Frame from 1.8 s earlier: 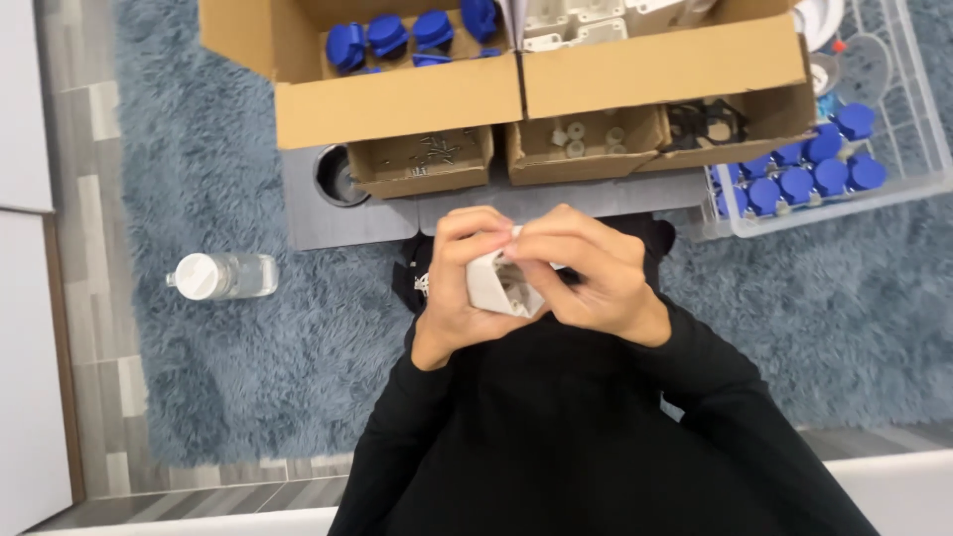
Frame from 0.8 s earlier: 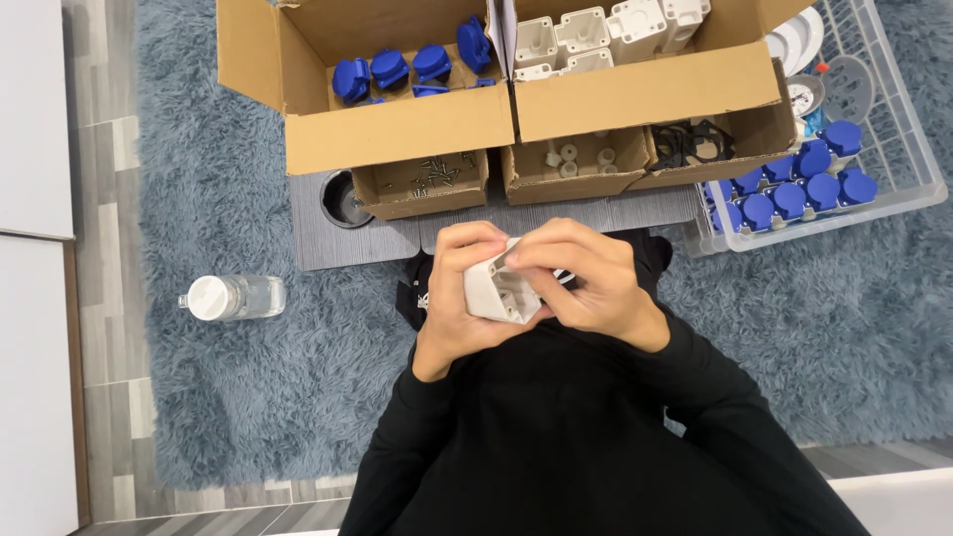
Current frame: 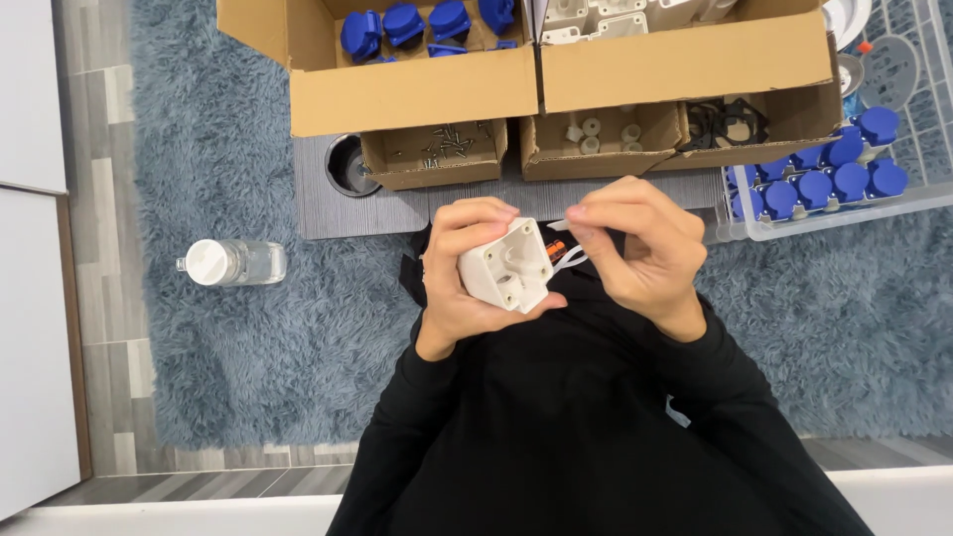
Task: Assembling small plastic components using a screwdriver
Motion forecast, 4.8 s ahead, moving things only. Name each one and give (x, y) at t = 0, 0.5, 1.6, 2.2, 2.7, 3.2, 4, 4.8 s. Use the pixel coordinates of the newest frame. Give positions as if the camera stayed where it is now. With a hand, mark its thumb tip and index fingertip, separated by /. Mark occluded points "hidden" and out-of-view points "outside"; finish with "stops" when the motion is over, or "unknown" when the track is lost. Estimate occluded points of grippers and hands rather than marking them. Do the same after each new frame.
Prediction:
white plastic housing: (506, 266) (503, 266) (494, 259) (512, 266) (520, 268) (519, 266) (533, 271) (538, 269)
small flat pale scraper: (560, 225) (550, 256) (565, 245) (566, 245) (561, 260) (585, 239) (559, 238) hidden
left hand: (565, 298)/(508, 229) (562, 292)/(502, 233) (557, 297)/(484, 223) (545, 321)/(503, 222) (544, 325)/(501, 225) (552, 309)/(490, 235) (577, 274)/(517, 251) (567, 262)/(537, 217)
right hand: (571, 216)/(572, 217) (557, 240)/(552, 246) (573, 230)/(571, 234) (571, 243)/(581, 233) (553, 264)/(569, 250) (586, 240)/(595, 224) (555, 239)/(563, 228) (561, 232)/(559, 233)

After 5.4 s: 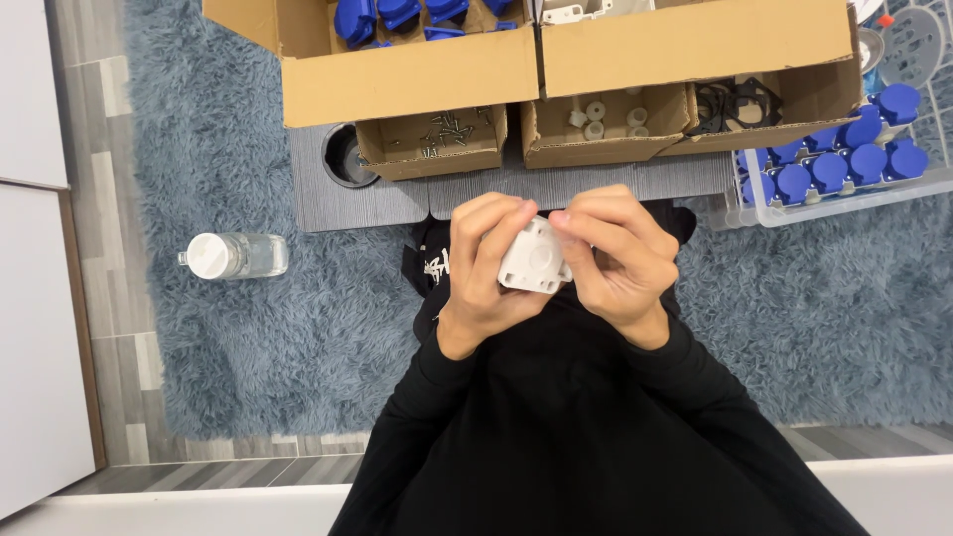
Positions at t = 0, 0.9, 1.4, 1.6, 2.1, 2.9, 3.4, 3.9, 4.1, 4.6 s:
white plastic housing: (533, 256) (532, 255) (535, 253) (532, 252) (534, 251) (523, 228) (523, 228) (519, 222) stops
left hand: (568, 253)/(528, 205) (567, 249)/(531, 204) (571, 250)/(533, 203) (569, 251)/(530, 201) (570, 249)/(536, 199) (570, 247)/(522, 171) (569, 244)/(521, 175) (568, 239)/(516, 170) stops
right hand: (556, 217)/(553, 220) (552, 213)/(549, 217) (555, 214)/(552, 216) (551, 216)/(546, 220) (556, 214)/(551, 218) (537, 237)/(537, 236) (536, 245)/(533, 249) (536, 233)/(530, 237) stops

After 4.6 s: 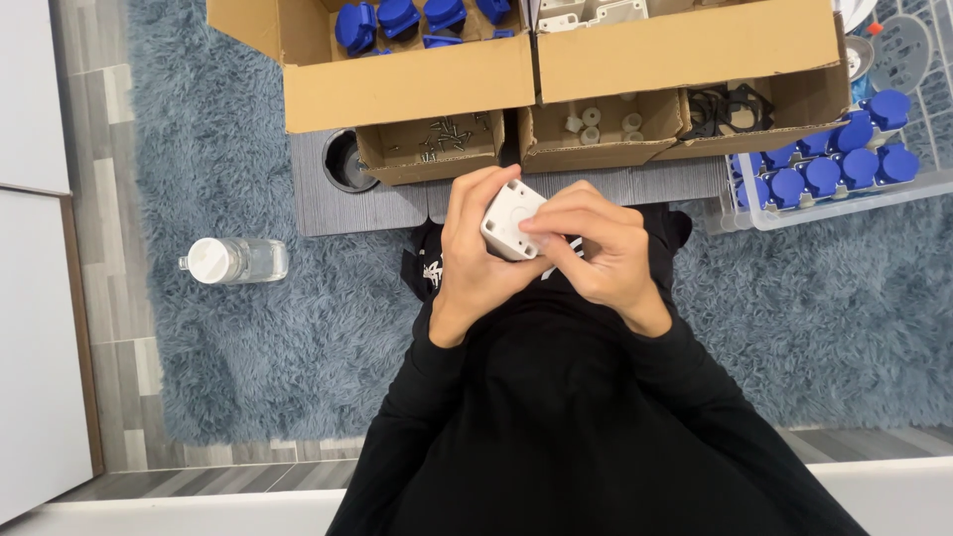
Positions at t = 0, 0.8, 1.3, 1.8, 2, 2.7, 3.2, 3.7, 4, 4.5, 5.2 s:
white plastic housing: (514, 220) (498, 242) (517, 242) (648, 179) outside outside outside stops
left hand: (562, 241)/(511, 171) (516, 257)/(505, 189) (551, 284)/(509, 219) (590, 377)/(588, 343) (603, 411)/(621, 393) (599, 413)/(619, 396) (594, 409)/(615, 392) (605, 407)/(625, 388) (610, 405)/(631, 387) (612, 403)/(628, 386) (602, 337)/(611, 322)
right hand: (531, 228)/(526, 229) (561, 194)/(551, 196) (566, 214)/(557, 198) (665, 198)/(668, 139) (818, 4)/outside outside outside (853, 160)/(880, 146) (822, 148)/(850, 122) (780, 76)/(796, 45) (942, 171)/outside

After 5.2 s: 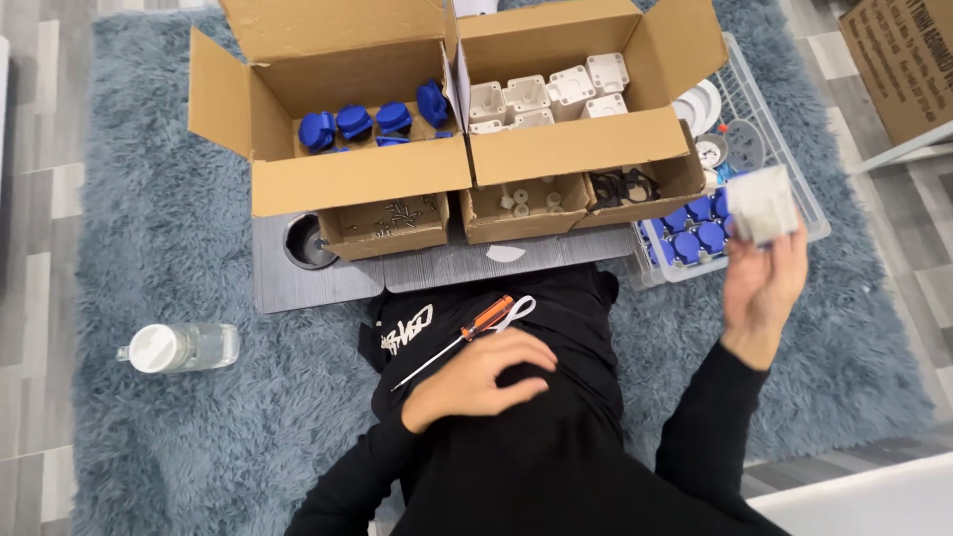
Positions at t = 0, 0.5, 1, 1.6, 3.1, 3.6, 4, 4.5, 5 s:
white socket with blue cap: (761, 205) (497, 297) (456, 275) (455, 274) (450, 265) (462, 269) (454, 267) stops
small white threaded plug: hidden hidden hidden hidden hidden hidden (443, 269) (421, 254) (407, 239)
left hand: (545, 385)/(552, 370) (503, 320)/(499, 281) (458, 291)/(456, 255) (460, 273)/(445, 264) (460, 271)/(463, 254) (458, 281)/(479, 265) (454, 273)/(456, 260) (413, 255)/(437, 241) (399, 247)/(417, 226)
right hand: (777, 229)/(781, 199) (517, 280)/(501, 260) (469, 291)/(466, 248) (472, 289)/(469, 248) stops

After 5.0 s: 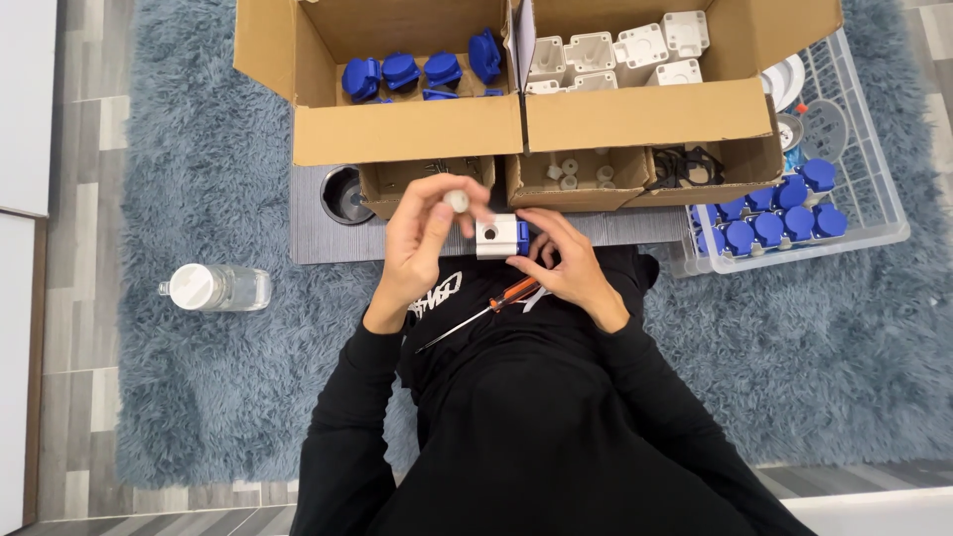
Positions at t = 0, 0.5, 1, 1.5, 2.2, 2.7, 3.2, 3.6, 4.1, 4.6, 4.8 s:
small white threaded plug: (456, 199) (455, 199) (499, 185) hidden hidden hidden hidden hidden hidden hidden hidden
orange-handled screwdriver: (494, 305) (494, 305) (494, 305) (496, 306) (543, 302) (641, 254) (641, 249) (641, 248) (637, 256) stops
left hand: (447, 207)/(467, 186) (463, 211)/(448, 202) (519, 199)/(500, 191) (552, 180)/(544, 175) (511, 246)/(503, 221) (524, 252)/(515, 215) stops
right hand: (513, 257)/(520, 213) (537, 292)/(535, 278) (514, 303)/(510, 290) (519, 306)/(511, 282) (565, 310)/(563, 289) (695, 249)/(691, 240) (695, 243)/(691, 236) (690, 240)/(687, 234) (678, 245)/(669, 250) (664, 262)/(668, 244) (677, 238)/(657, 255)

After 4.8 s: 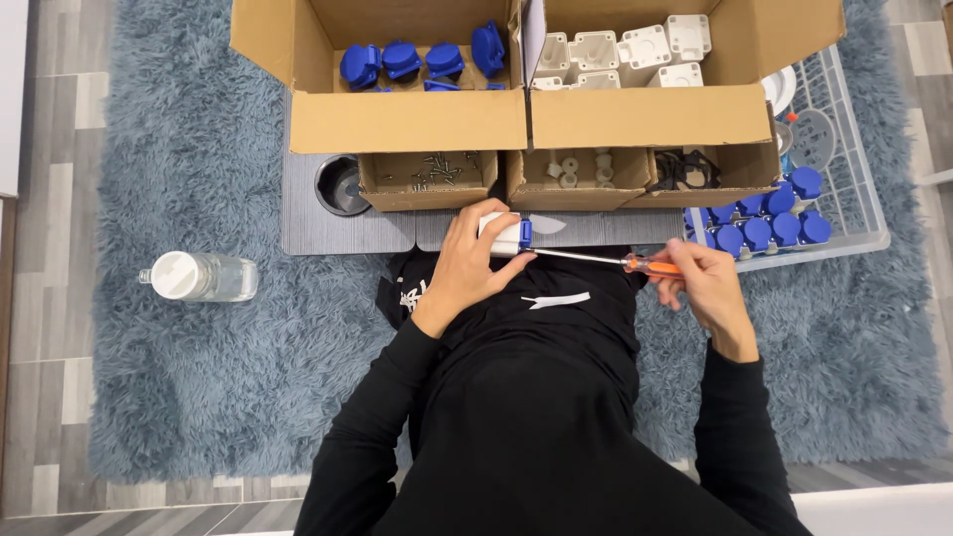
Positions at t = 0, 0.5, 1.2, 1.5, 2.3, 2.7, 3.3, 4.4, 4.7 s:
right hand: (675, 242)/(655, 258) (657, 268)/(666, 249) (666, 258)/(659, 246) (666, 257)/(660, 252) (664, 265)/(670, 251) (677, 247)/(662, 249) (678, 249)/(660, 247) (662, 257)/(656, 249) (674, 261)/(672, 253)

